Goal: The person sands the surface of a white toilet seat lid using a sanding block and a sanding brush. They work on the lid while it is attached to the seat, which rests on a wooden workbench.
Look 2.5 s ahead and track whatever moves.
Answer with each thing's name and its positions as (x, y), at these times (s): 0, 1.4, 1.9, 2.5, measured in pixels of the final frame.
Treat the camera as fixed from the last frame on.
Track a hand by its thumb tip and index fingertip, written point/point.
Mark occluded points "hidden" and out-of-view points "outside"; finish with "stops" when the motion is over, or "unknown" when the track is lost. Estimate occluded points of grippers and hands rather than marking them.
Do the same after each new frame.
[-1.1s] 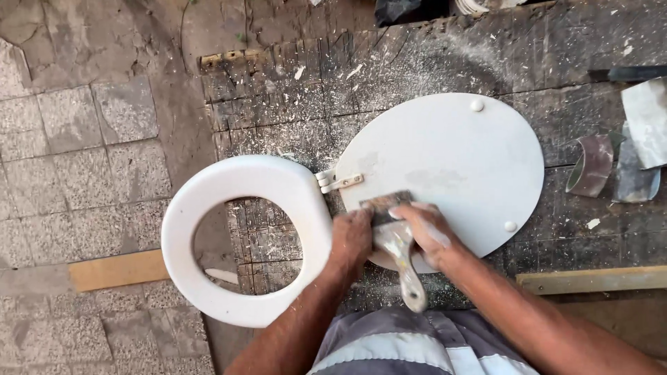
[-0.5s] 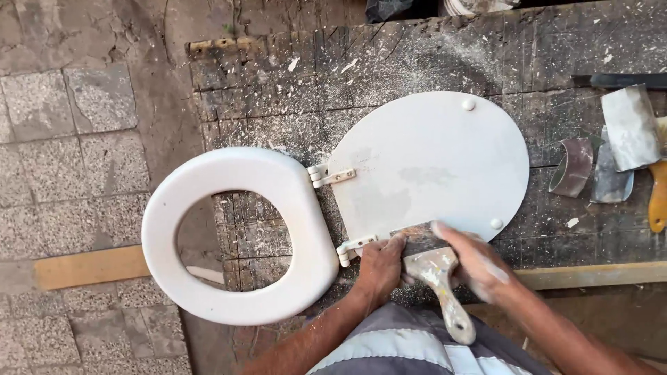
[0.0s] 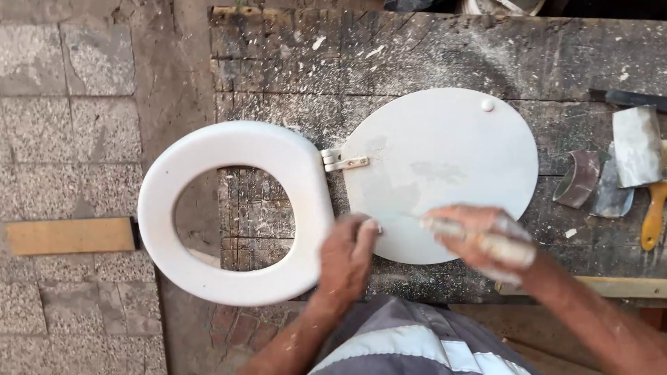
wide metal scraper with a paint-stained handle: (474, 237) (422, 194) (437, 182) (431, 184)
left hand: (370, 223)/(377, 231) (346, 218)/(293, 195) stops
right hand: (464, 253)/(422, 230) (417, 216)/(411, 196) (421, 216)/(413, 187) (417, 218)/(404, 193)

